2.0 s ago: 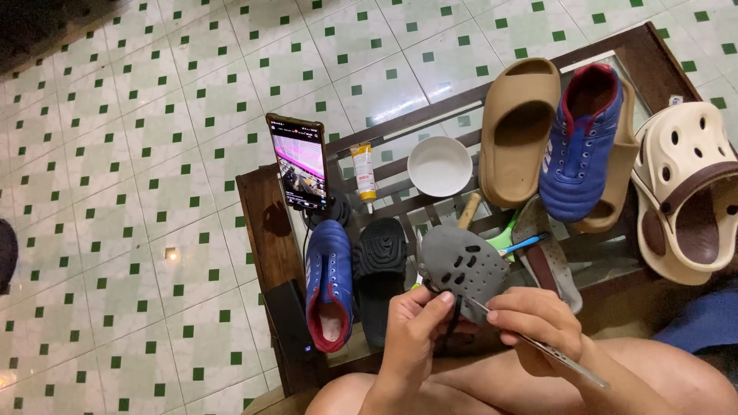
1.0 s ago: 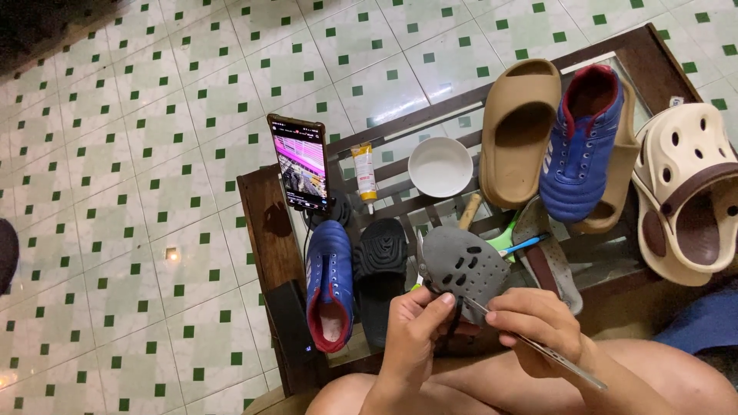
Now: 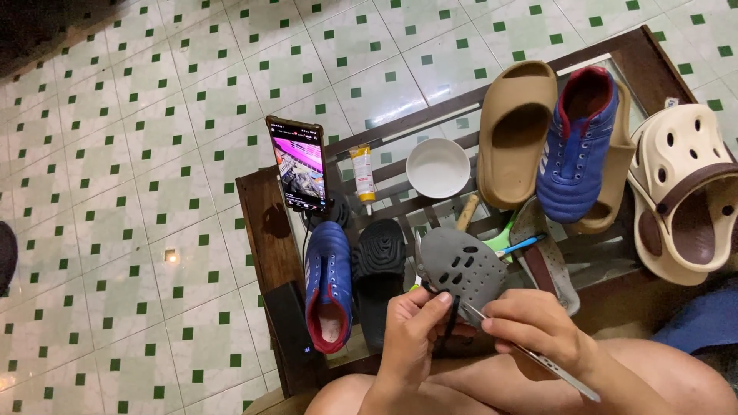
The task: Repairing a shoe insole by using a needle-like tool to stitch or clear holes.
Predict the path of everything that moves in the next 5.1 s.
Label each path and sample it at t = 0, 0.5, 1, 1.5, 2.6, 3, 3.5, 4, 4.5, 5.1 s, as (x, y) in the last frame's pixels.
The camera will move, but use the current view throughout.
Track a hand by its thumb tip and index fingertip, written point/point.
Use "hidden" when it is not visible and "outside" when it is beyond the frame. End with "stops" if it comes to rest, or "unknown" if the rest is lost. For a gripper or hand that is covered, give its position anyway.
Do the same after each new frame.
right hand: (493, 345)/(486, 324) (483, 340)/(481, 327) (485, 328)/(480, 317) (494, 337)/(486, 319) stops

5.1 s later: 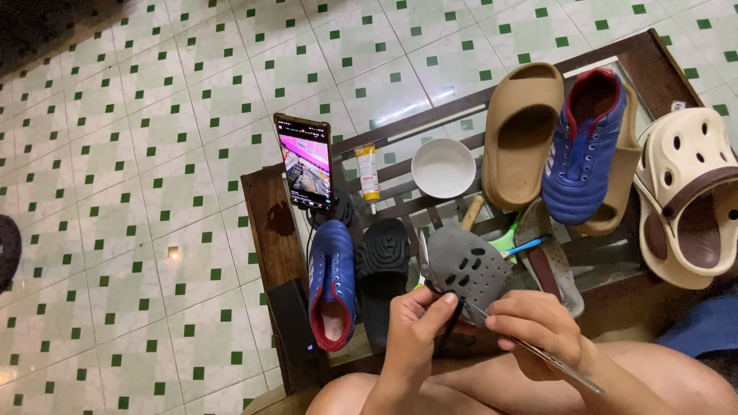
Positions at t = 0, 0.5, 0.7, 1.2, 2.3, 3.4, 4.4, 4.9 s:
right hand: (498, 341)/(490, 321) (497, 340)/(490, 322) (496, 340)/(489, 322) (495, 343)/(490, 322) (492, 340)/(487, 320) (488, 325)/(483, 315) (483, 337)/(484, 323) (487, 323)/(487, 317)

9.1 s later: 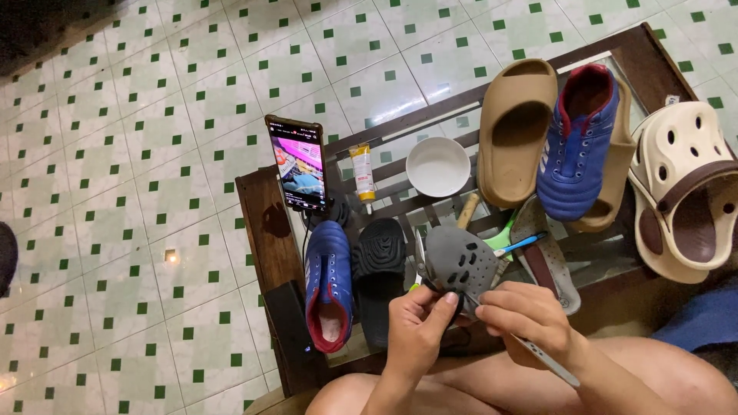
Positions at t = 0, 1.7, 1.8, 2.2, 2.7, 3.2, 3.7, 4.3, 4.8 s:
long metal tweezers: (521, 340) hidden hidden (643, 410) (647, 394) (646, 394) (555, 348) (540, 322) (556, 340)
left hand: (452, 300)/(461, 291) (443, 294)/(456, 291) (443, 295)/(457, 289) (443, 295)/(456, 289) (446, 296)/(457, 293) (447, 297)/(459, 291) (441, 296)/(454, 292) (437, 294)/(449, 284) (436, 295)/(453, 278)

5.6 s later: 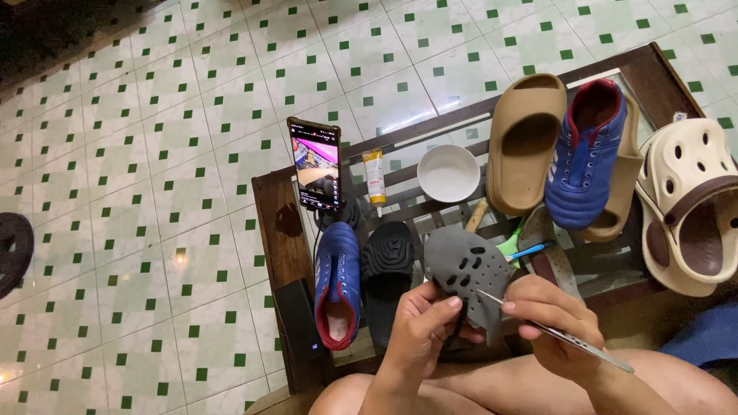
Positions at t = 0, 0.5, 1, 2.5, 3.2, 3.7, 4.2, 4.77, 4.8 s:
long metal tweezers: (555, 332) (554, 335) (554, 337) (544, 347) (547, 338) (539, 349) (543, 350) (534, 353) (534, 353)
left hand: (455, 302)/(469, 289) (456, 304)/(469, 294) (460, 308)/(473, 301) (456, 300)/(468, 306) stops
right hand: (516, 329)/(507, 310) (515, 334)/(505, 314) (518, 337)/(505, 317) (505, 339)/(496, 322) (511, 335)/(498, 318) (501, 345)/(494, 322) (507, 347)/(498, 324) (496, 347)/(490, 325) (495, 346)/(490, 326)

